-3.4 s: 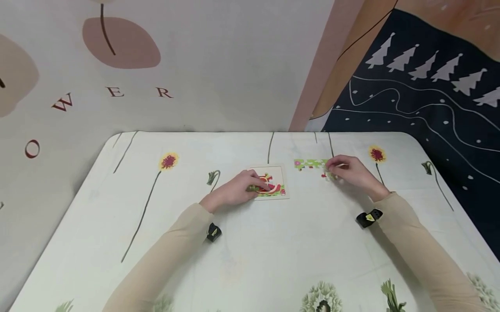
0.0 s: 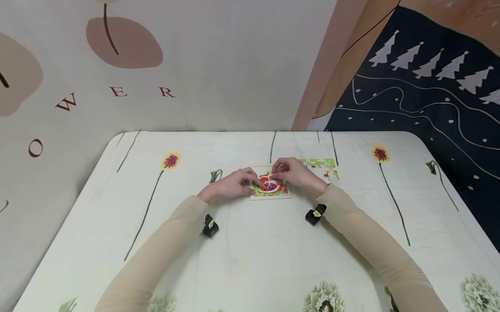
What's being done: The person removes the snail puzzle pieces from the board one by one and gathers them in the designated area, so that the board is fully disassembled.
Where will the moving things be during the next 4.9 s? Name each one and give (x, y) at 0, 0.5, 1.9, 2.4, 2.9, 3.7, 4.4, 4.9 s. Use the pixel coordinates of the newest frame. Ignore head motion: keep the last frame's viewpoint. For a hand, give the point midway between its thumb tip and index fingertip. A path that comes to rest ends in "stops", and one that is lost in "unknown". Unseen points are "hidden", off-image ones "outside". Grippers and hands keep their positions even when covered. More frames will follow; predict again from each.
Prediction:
red, yellow and white snail puzzle piece: (270, 179) (270, 179) (298, 170) (308, 171) (317, 173) stops
right hand: (266, 174) (267, 174) (296, 166) (307, 165) (314, 167) stops

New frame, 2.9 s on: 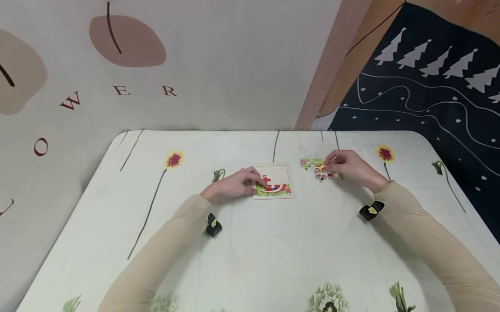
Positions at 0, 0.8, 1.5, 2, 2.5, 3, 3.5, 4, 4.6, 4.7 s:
right hand: (318, 167) (319, 169) (319, 169) (318, 170) (319, 170) (300, 171) (278, 173) (264, 175) (261, 178) (260, 177)

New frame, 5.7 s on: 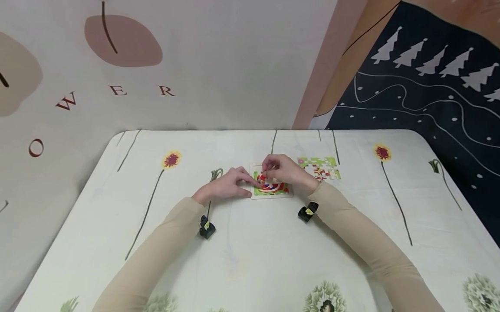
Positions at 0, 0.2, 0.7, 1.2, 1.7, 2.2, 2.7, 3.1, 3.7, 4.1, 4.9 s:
green edge puzzle piece with red patch: (262, 178) (262, 177) (270, 175) (281, 172) (294, 170) (304, 170) (308, 173) (308, 174) (308, 175) (308, 174) hidden
left hand: (249, 192) (249, 192) (249, 192) (249, 192) (249, 192) (248, 192) (248, 192) (249, 192) (249, 192) (250, 190) (261, 188)
right hand: (257, 173) (259, 173) (266, 172) (278, 168) (291, 165) (299, 165) (303, 168) (302, 169) (302, 169) (302, 169) (283, 179)

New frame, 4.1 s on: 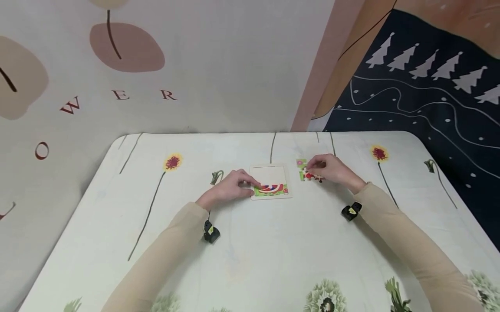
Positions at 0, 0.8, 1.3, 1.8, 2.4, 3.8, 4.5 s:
green corner puzzle piece with pink flower: (282, 189) (282, 189) (283, 189) (283, 188) (283, 187) (317, 183) (335, 184)
left hand: (251, 191) (261, 188) stops
right hand: (301, 170) (282, 180) (278, 183) (278, 182) (280, 182) (314, 177) (331, 177)

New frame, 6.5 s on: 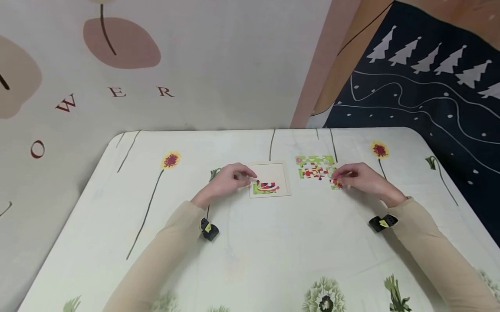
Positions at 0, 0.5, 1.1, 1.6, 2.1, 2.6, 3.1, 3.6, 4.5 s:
puzzle piece with red, white and blue stripes: (270, 188) (270, 188) (270, 188) (270, 188) (269, 187) (269, 187) (270, 187) (281, 184) (305, 181)
right hand: (327, 179) (307, 177) (283, 181) (273, 183) (268, 185) (268, 184) (270, 181) (280, 178) (302, 175)

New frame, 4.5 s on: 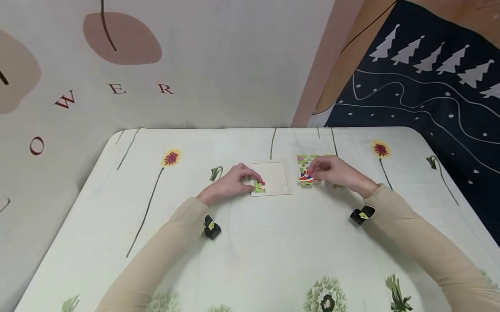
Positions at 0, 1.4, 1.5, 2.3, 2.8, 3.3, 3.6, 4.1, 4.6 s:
puzzle piece with red, white and blue stripes: (306, 179) (323, 182) stops
left hand: (251, 187) (251, 187) (251, 187) (251, 184) (248, 179) (246, 174) stops
right hand: (304, 174) (320, 179) (320, 179) (319, 176) (299, 176) (276, 180) (267, 181) (256, 180) (254, 182)

